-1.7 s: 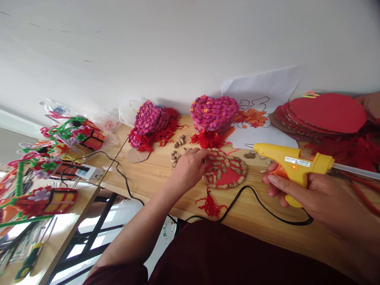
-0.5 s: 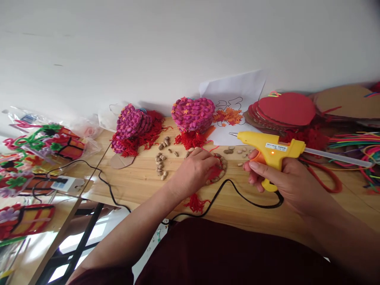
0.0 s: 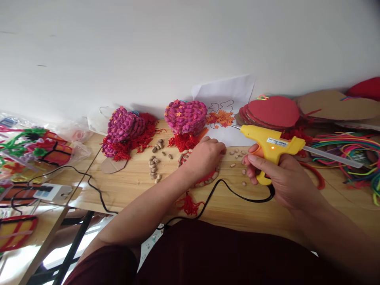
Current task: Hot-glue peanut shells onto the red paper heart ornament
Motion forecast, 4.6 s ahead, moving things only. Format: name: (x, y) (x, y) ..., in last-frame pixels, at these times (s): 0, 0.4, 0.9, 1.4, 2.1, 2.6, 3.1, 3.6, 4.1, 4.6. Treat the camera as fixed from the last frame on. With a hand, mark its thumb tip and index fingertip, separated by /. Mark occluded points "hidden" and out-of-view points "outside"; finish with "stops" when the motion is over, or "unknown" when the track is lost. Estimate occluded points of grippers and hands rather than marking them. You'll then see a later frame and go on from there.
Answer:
yellow hot glue gun: (273, 145) (271, 145) (265, 148) (265, 148) (264, 148) (262, 149) (261, 149) (260, 150) (260, 149) (254, 151)
left hand: (221, 154)/(224, 155) (212, 164)/(218, 161) (209, 175)/(211, 174) (204, 174)/(213, 171) (207, 172)/(209, 171) (195, 170)/(203, 167) (211, 174)/(214, 172) (212, 174)/(215, 173) (183, 182)/(190, 177) (191, 196)/(199, 191)
right hand: (248, 154)/(251, 155) (247, 155)/(250, 156) (243, 159)/(245, 160) (243, 159)/(244, 159) (242, 159)/(244, 160) (240, 160)/(243, 160) (239, 160)/(242, 160) (239, 161)/(242, 160) (241, 160)/(241, 160) (242, 161)/(238, 158)

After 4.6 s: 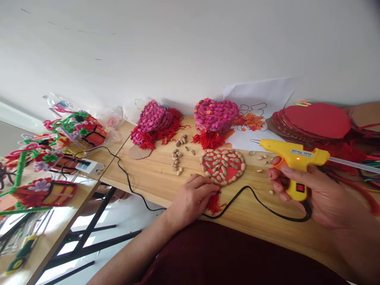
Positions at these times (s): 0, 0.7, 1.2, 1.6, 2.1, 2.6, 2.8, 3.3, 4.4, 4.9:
yellow hot glue gun: (296, 158) (295, 157) (292, 157) (288, 158) (288, 158) (287, 159) (288, 158) (288, 159) stops
left hand: (214, 193)/(223, 189) (219, 202)/(233, 202) (207, 160)/(211, 158) (209, 161)/(213, 162) (220, 158)/(223, 158) (233, 156)/(237, 158) (234, 158)/(237, 159) (235, 157)/(238, 159) (207, 163)/(209, 163) (207, 161)/(209, 163)
right hand: (279, 166)/(273, 163) (280, 167)/(274, 164) (270, 167)/(268, 166) (267, 168)/(266, 170) (266, 167)/(266, 168) (266, 168)/(267, 168) (266, 167)/(267, 168) (266, 167)/(267, 167) (263, 169)/(265, 172) (264, 169)/(266, 172)

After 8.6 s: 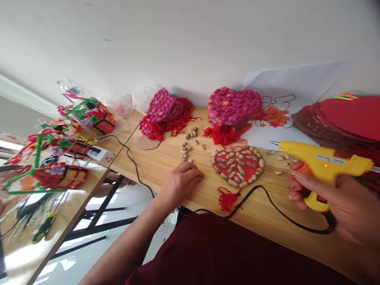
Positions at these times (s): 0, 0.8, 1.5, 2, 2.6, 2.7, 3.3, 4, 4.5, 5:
left hand: (200, 176)/(205, 175) (228, 173)/(231, 175) (255, 171)/(254, 176) (245, 167)/(252, 167) (220, 199)/(225, 194) (217, 195)/(226, 190) (229, 191)/(239, 186) (220, 170)/(226, 169) (224, 169)/(223, 172) (216, 161)/(221, 163)

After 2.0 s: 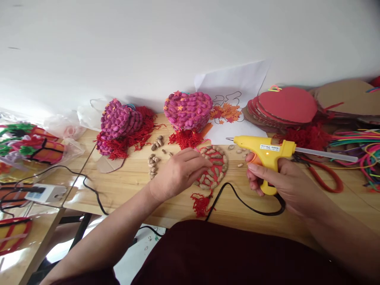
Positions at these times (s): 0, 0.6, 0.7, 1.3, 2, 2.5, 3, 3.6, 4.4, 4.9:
left hand: (207, 170)/(214, 167) (192, 208)/(196, 201) (189, 204)/(196, 197) (199, 197)/(208, 189) (187, 178)/(193, 175) (191, 174)/(193, 177) (183, 169)/(188, 169) (186, 166)/(190, 164) (189, 160)/(191, 161) (188, 165)/(190, 167)

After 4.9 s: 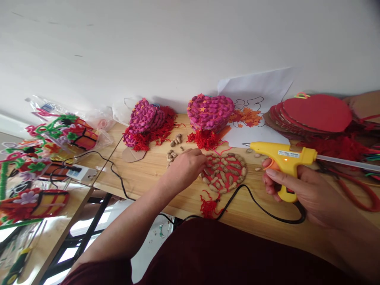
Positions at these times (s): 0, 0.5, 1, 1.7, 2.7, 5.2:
yellow hot glue gun: (286, 158) (295, 162) (294, 185) (294, 185) (293, 184) (283, 189)
peanut shell: hidden (206, 162) (220, 161) (225, 167) (225, 167) (221, 160)
left hand: (205, 163)/(206, 166) (208, 164)/(208, 162) (219, 164)/(216, 166) (225, 170)/(221, 167) (224, 170)/(221, 166) (220, 162)/(217, 161)
right hand: (267, 168)/(264, 170) (272, 170)/(266, 170) (279, 199)/(262, 191) (279, 202)/(269, 211) (276, 194)/(276, 215) (267, 203)/(266, 214)

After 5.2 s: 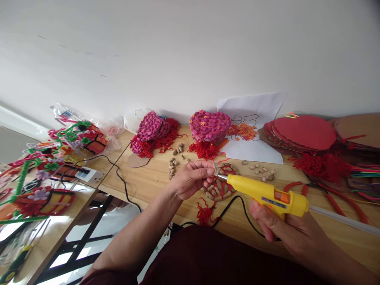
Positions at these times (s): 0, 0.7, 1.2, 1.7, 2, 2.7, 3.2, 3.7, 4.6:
yellow hot glue gun: (270, 198) (270, 178) (265, 177) stops
peanut shell: (216, 169) (203, 170) (205, 167) stops
left hand: (214, 171)/(213, 169) (201, 170)/(202, 169) (202, 171)/(203, 173) (200, 171)/(201, 175) (199, 171)/(200, 175) (199, 171)/(199, 176) (199, 172)/(200, 176) (194, 167)/(205, 165) (198, 181)/(209, 171)
right hand: (255, 210)/(256, 222) (256, 182)/(246, 179) (254, 182)/(242, 177) (254, 182)/(243, 180) (254, 182)/(243, 180) (253, 182)/(242, 180) (251, 182)/(242, 178) (253, 183)/(243, 179) (253, 179)/(243, 176)

